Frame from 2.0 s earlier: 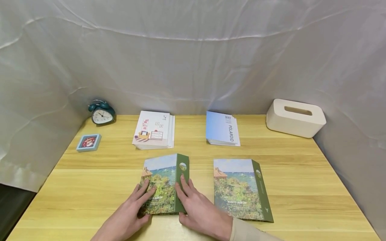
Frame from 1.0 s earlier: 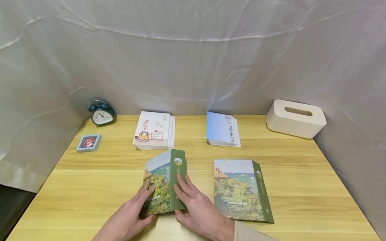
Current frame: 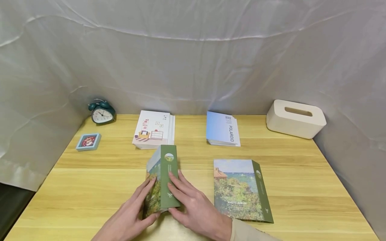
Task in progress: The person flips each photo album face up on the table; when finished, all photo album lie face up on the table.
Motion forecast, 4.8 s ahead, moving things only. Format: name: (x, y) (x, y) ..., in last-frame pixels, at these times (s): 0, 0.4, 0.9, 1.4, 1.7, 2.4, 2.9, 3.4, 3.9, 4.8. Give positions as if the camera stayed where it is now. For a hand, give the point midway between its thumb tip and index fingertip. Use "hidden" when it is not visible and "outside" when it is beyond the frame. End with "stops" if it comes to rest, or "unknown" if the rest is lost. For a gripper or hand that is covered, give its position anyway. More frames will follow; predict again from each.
green photo album with coastal painting cover: (163, 179) (161, 178) (160, 178) (160, 177) (160, 177) (158, 180) (156, 180) (153, 181) (151, 183) (149, 184)
left hand: (160, 194) (158, 191) (160, 194) (160, 195) (158, 197) (153, 199) (150, 199) (146, 198) (138, 200) (136, 200)
right hand: (169, 196) (168, 196) (167, 200) (167, 195) (169, 186) (162, 191) (162, 192) (163, 195) (160, 198) (162, 198)

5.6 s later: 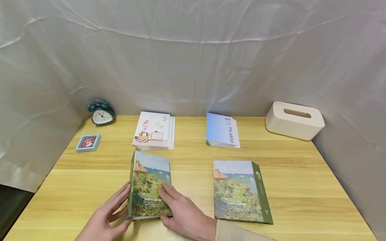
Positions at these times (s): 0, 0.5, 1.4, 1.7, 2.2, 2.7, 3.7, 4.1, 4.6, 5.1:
left hand: (136, 201) (129, 204) (125, 205) (125, 206) (121, 207) (122, 207) (158, 188) (175, 190) (191, 193) (211, 203)
right hand: (160, 202) (158, 208) (156, 216) (155, 217) (154, 219) (157, 217) (204, 186) (219, 183) (242, 185) (251, 192)

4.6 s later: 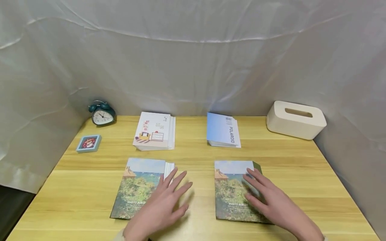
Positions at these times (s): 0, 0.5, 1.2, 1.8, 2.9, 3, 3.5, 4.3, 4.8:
green photo album with coastal painting cover: (241, 191) (241, 191) (241, 191) (241, 191) (242, 188) (242, 188) (241, 186) (240, 183) (238, 182)
left hand: (192, 194) (212, 204) (230, 208) (231, 207) (229, 203) (229, 203) (229, 202) stops
right hand: (244, 185) (252, 192) (252, 202) (256, 199) (257, 202) (257, 202) (254, 199) (250, 198) (247, 197)

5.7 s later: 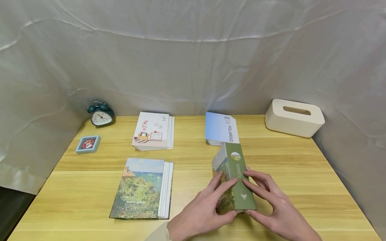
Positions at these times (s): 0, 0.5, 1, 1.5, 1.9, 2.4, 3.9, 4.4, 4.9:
green photo album with coastal painting cover: (233, 178) (232, 178) (231, 178) (232, 177) (230, 178) (225, 178) (221, 182) (222, 184) (222, 186)
left hand: (238, 194) (237, 194) (234, 194) (231, 194) (228, 194) (224, 195) (214, 195) (211, 196) (211, 199)
right hand: (245, 195) (237, 190) (231, 193) (230, 196) (230, 196) (233, 194) (228, 199) (231, 200) (231, 202)

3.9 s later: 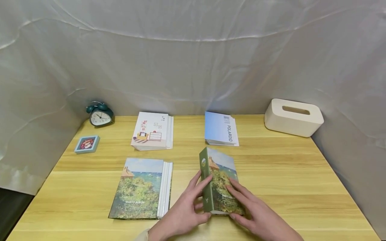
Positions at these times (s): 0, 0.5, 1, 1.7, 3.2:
left hand: (213, 195) (211, 196) (210, 198) (211, 202) (208, 203)

